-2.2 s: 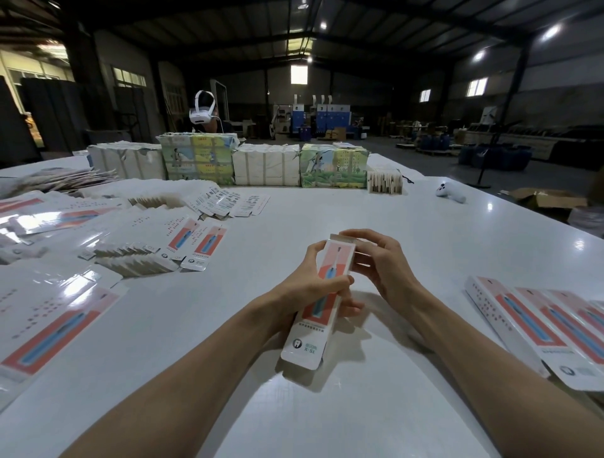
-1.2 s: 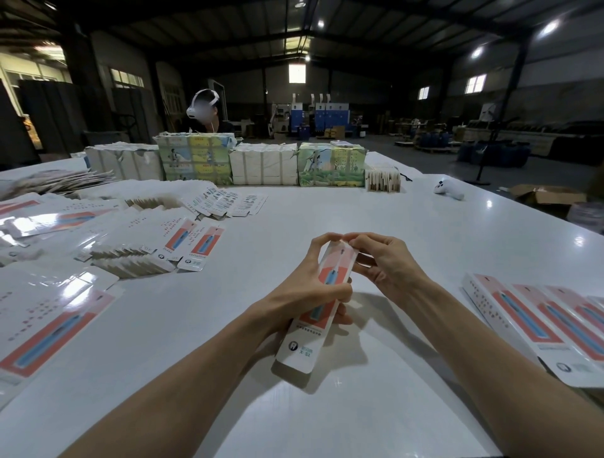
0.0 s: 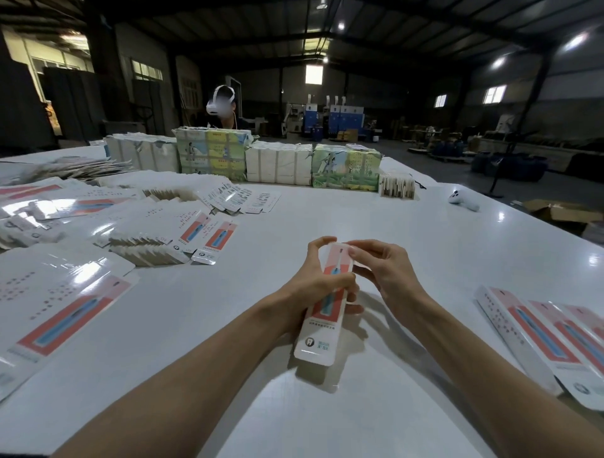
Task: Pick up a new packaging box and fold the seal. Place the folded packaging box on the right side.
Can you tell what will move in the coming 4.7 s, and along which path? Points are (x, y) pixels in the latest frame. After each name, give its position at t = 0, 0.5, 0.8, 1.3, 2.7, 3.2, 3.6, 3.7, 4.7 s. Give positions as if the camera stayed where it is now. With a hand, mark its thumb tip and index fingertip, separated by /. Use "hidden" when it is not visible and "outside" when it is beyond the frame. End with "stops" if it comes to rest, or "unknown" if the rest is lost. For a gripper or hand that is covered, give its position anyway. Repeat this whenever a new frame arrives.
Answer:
white and red toothbrush box: (327, 302) (342, 285) (387, 272) (522, 336) hidden hidden (564, 339) stops
white and red toothbrush box: (55, 314) (55, 314) (55, 314) hidden (52, 325) (89, 289) (300, 283) (330, 285) (334, 296)
left hand: (358, 285)/(336, 242) (313, 225)/(332, 243) (321, 229)/(336, 241) (340, 255)/(352, 261) (103, 303)/(59, 279) (132, 261)/(107, 261) (295, 248)/(297, 257) (327, 252)/(330, 268) (319, 242)/(334, 270)
right hand: (352, 247)/(346, 245) (320, 272)/(334, 258) (365, 289)/(372, 256) (487, 328)/(494, 301) (332, 286)/(327, 291) (332, 287)/(325, 292) (349, 253)/(341, 245) (349, 248)/(345, 231) (344, 248)/(348, 251)

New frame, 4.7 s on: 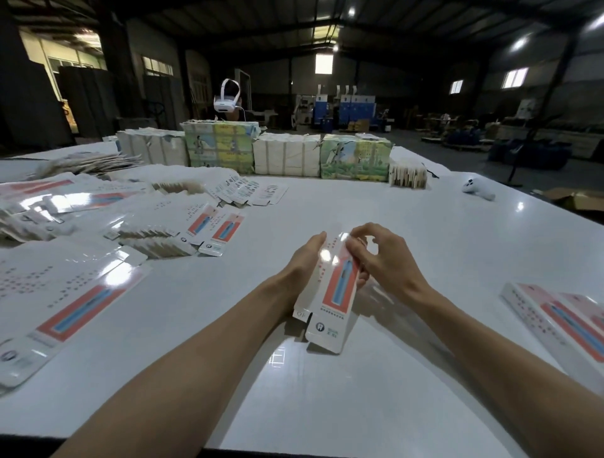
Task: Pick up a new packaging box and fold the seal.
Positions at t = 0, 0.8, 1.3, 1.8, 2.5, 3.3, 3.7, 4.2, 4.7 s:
white and red toothbrush box: (333, 286) (339, 282) (336, 273) (348, 277) (342, 291) (348, 296) (349, 298) (338, 290) (356, 288)
left hand: (324, 233)/(340, 262) (354, 239)/(368, 272) (333, 229)/(357, 249) (375, 248)/(340, 216) (381, 281)/(357, 234) (381, 290)/(360, 233) (383, 292)/(366, 227) (372, 276)/(348, 232) (372, 256)/(344, 230)
right hand: (350, 238)/(355, 242) (371, 224)/(362, 234) (356, 228)/(363, 218) (362, 230)/(364, 217) (376, 231)/(365, 230) (377, 233)/(369, 234) (381, 235)/(371, 236) (361, 238)/(358, 232) (364, 235)/(362, 228)

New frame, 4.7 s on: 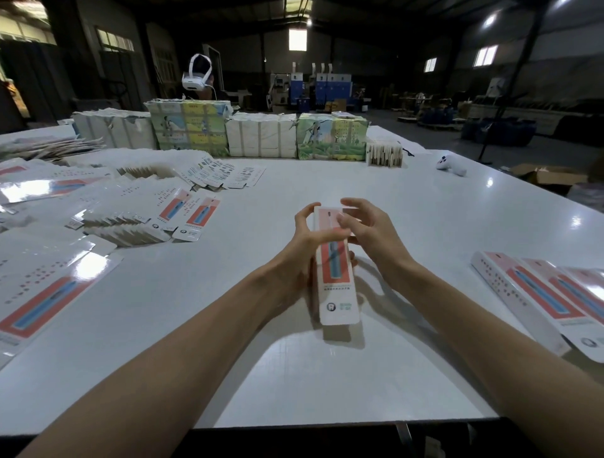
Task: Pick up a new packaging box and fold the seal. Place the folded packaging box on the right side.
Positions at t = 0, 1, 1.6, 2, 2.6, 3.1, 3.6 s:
white and red toothbrush box: (335, 264) (490, 287) (529, 290) stops
white and red toothbrush box: (198, 216) (198, 216) (198, 216) (198, 216) (200, 219) (205, 209) (330, 257)
left hand: (350, 232)/(321, 208) (351, 238)/(359, 236) (337, 241)/(354, 236) (265, 207)/(266, 201) (213, 219)/(191, 213) (217, 212)/(205, 208) (344, 252)/(339, 246)
right hand: (341, 213)/(339, 205) (466, 285)/(470, 251) (386, 231)/(389, 222) (331, 243)/(331, 250) (326, 243)/(324, 246) (327, 244)/(322, 246) (338, 217)/(346, 203)

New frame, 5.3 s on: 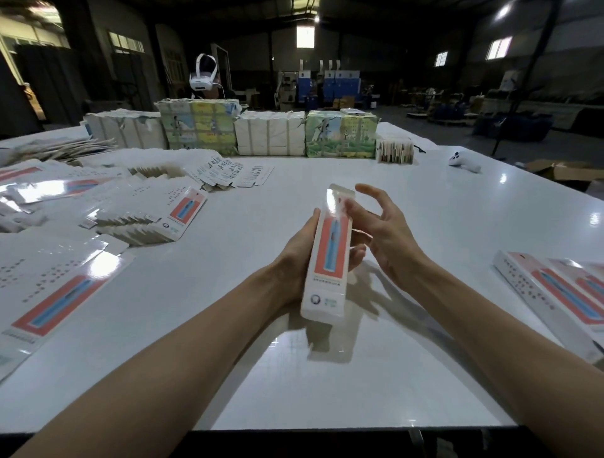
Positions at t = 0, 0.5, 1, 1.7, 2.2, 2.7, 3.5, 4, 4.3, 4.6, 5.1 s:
white and red toothbrush box: (330, 253) (336, 263) (330, 270) (336, 275) (334, 273) (326, 270) (358, 248) (512, 290) (531, 295) (553, 292) (553, 292)
right hand: (349, 202)/(354, 191) (346, 204)/(343, 199) (364, 199)/(358, 200) (361, 212)/(351, 213) (361, 210)/(347, 211) (347, 214)/(342, 214) (342, 245)/(346, 230) (487, 295)/(494, 262) (514, 302)/(518, 269) (379, 235)/(387, 243) (318, 259)/(325, 265)

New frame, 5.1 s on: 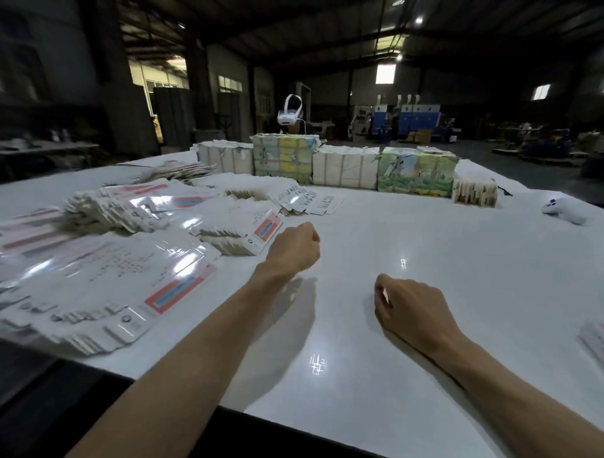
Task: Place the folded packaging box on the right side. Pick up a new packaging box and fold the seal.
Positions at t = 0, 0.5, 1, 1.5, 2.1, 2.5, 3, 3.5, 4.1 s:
white and red toothbrush box: (168, 288) (175, 286) (277, 260) (401, 307) (386, 308) (395, 309) (391, 298) (394, 298) (399, 296)
left hand: (312, 244)/(315, 241) (213, 272)/(179, 249) (294, 224)/(277, 239) (398, 236)/(412, 274) (375, 237)/(398, 273) (391, 241)/(408, 273) (410, 238)/(417, 282) (381, 239)/(415, 269) (433, 284)/(399, 231)
right hand: (382, 292)/(389, 300) (381, 291)/(382, 294) (385, 283)/(380, 286) (412, 256)/(404, 247) (395, 258)/(393, 250) (409, 245)/(413, 260) (419, 234)/(406, 249) (408, 249)/(415, 241) (415, 247)/(421, 237)

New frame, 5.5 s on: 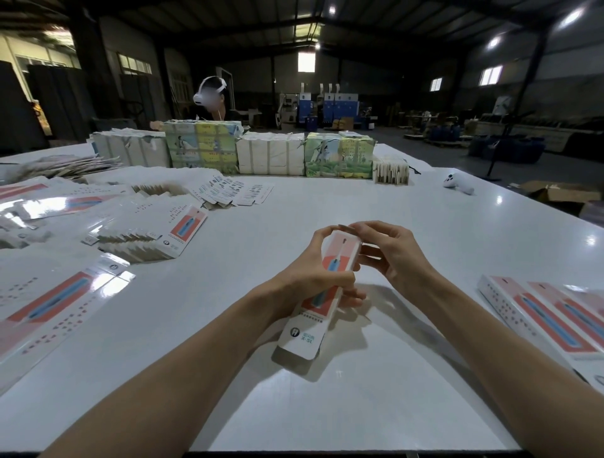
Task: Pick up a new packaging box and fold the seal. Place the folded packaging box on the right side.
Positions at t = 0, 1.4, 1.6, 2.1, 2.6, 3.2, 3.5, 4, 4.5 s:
white and red toothbrush box: (323, 291) (318, 289) (326, 288) (337, 273) (409, 266) (524, 315) (506, 312) hidden hidden
left hand: (358, 281)/(342, 232) (352, 275)/(329, 230) (356, 269)/(326, 229) (318, 217)/(330, 230) (333, 252)/(343, 249) (338, 263)/(353, 261) (331, 263)/(350, 259) (303, 244)/(309, 246) (125, 286)/(65, 248)
right hand: (357, 224)/(347, 230) (345, 237)/(342, 236) (345, 237)/(339, 234) (318, 253)/(327, 232) (399, 274)/(407, 241) (511, 318)/(515, 285) (388, 260)/(396, 256) (323, 259)/(323, 264) (325, 263)/(320, 268)

